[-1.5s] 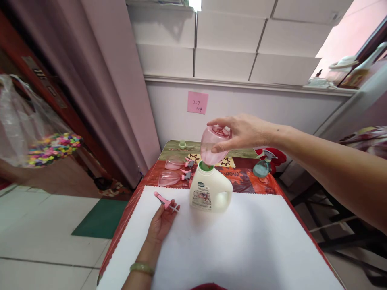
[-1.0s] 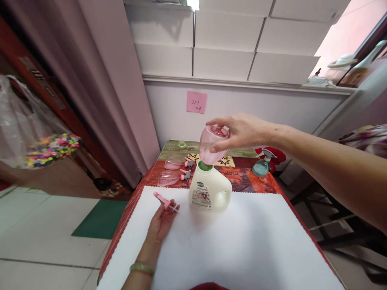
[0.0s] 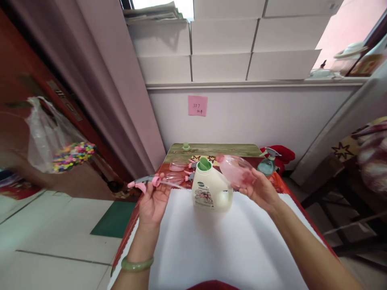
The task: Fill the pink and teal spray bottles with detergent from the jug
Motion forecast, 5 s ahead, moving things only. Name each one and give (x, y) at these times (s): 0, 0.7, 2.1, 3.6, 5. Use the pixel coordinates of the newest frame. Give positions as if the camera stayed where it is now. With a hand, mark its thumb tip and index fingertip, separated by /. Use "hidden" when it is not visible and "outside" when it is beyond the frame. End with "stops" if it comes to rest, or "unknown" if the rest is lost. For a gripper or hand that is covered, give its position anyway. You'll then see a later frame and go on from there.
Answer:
translucent pink bottle: (235, 170) (243, 205) (222, 220) (171, 196) (174, 182)
pink and grey spray head: (147, 183) (173, 168) (194, 181) (189, 192) (189, 182)
left hand: (152, 183)/(155, 175) (181, 170)/(185, 165) (198, 185)/(207, 183) (177, 205)/(178, 188) (172, 190)/(161, 172)
right hand: (248, 168)/(237, 169) (253, 224)/(256, 194) (226, 239)/(222, 204) (220, 229)/(216, 238) (264, 173)/(276, 172)

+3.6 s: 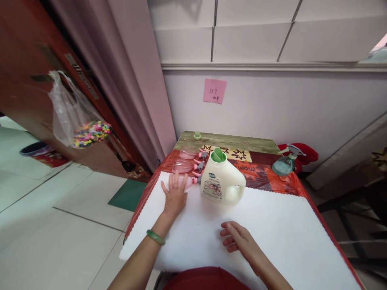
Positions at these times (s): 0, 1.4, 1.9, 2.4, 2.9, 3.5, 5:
translucent pink bottle: (179, 182) (182, 169) stops
pink and grey spray head: (197, 180) (199, 171) stops
translucent teal bottle: (283, 166) (283, 166) (283, 163) (292, 170) (250, 215) (254, 209) (251, 169)
pale green and grey spray head: (293, 151) (293, 151) (293, 150) (319, 131) (251, 163) (239, 154) (175, 189)
left hand: (184, 192)/(187, 175) (180, 177)/(171, 158) (160, 197)/(149, 187) (208, 172)/(208, 161) (238, 175)/(251, 175) (234, 165)/(239, 164) (176, 192)/(177, 188)
right hand: (227, 221)/(222, 229) (280, 171)/(294, 172) (274, 162)/(292, 163) (293, 184)/(284, 163) (264, 200)/(222, 208) (262, 211)/(234, 195) (251, 184)/(262, 159)

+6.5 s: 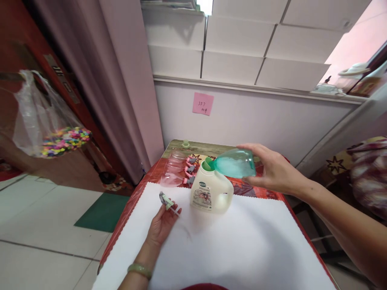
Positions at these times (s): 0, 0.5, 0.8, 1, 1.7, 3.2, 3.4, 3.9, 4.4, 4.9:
translucent teal bottle: (235, 164) (234, 160) (233, 159) (233, 158) (223, 149) (251, 185) (248, 203) (244, 213) (240, 210) (240, 214)
pale green and grey spray head: (167, 201) (167, 201) (167, 201) (167, 201) (167, 201) (152, 176) (154, 159) (179, 158) (202, 168) (206, 169)
left hand: (166, 205)/(168, 201) (166, 205)/(168, 201) (166, 205)/(168, 201) (166, 205)/(168, 200) (166, 205)/(169, 200) (154, 185)/(158, 177) (155, 167)/(160, 161) (181, 168)/(185, 164) (206, 175)/(210, 173) (212, 177)/(214, 176)
right hand: (247, 176)/(237, 149) (248, 171)/(233, 146) (245, 169)/(231, 143) (243, 168)/(229, 142) (228, 157)/(215, 130) (264, 189)/(252, 177) (261, 216)/(254, 193) (245, 233)/(259, 201) (232, 227)/(260, 203) (239, 222)/(250, 220)

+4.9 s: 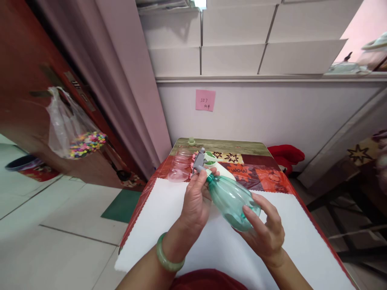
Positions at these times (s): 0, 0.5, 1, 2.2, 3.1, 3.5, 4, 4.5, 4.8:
translucent teal bottle: (234, 202) (232, 207) (228, 203) (189, 203) (170, 185) (171, 186) (177, 176) (179, 173) (187, 175)
pale green and grey spray head: (201, 162) (206, 165) (202, 163) (175, 172) (188, 189) (189, 187) (192, 178) (193, 176) (199, 176)
left hand: (206, 169)/(210, 168) (207, 175)/(213, 173) (204, 174)/(212, 173) (196, 211)/(190, 186) (178, 200)/(180, 180) (175, 192)/(166, 177) (180, 182)/(170, 167) (183, 180)/(169, 167) (213, 206)/(211, 194)
right hand: (237, 211)/(242, 208) (247, 196)/(218, 212) (236, 215)/(229, 198) (228, 225)/(217, 207) (233, 223)/(234, 219) (233, 223)/(234, 220) (233, 223)/(233, 220) (236, 219)/(236, 215) (240, 203)/(245, 195)

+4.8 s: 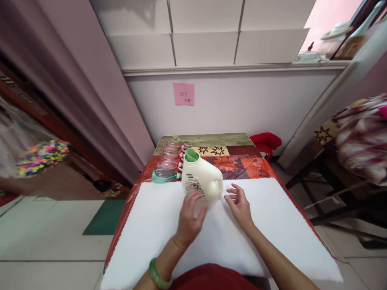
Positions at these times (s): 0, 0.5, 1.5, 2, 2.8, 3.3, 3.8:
cream detergent jug with green spout: (201, 176) (201, 176) (169, 188) (156, 189) (152, 193) stops
left hand: (202, 205)/(198, 192) (231, 181)/(228, 180) (157, 194)/(154, 189) (142, 194)/(138, 189) (215, 156)/(222, 181) (218, 161)/(223, 180) (211, 214)/(210, 202)
right hand: (228, 196)/(232, 187) (227, 197)/(228, 192) (226, 198)/(227, 195) (226, 199)/(227, 195) (240, 152)/(232, 176) (234, 154)/(227, 172) (192, 180)/(192, 180)

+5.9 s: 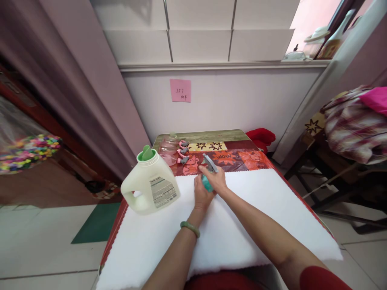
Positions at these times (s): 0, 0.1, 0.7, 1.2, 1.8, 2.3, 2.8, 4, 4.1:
translucent teal bottle: (207, 183) (208, 182) (211, 180) (211, 180) (211, 180) (211, 178) (213, 177) (214, 161) (214, 160)
pale green and grey spray head: (210, 164) (210, 163) (214, 165) (216, 165) (215, 162) (266, 140) (273, 188) stops
right hand: (201, 168)/(204, 170) (202, 168)/(204, 170) (214, 169)/(222, 157) (221, 171)/(229, 165) (220, 160)/(220, 158) (274, 141)/(273, 144) (274, 195)/(277, 196) (237, 203)/(235, 205) (237, 203)/(235, 205)

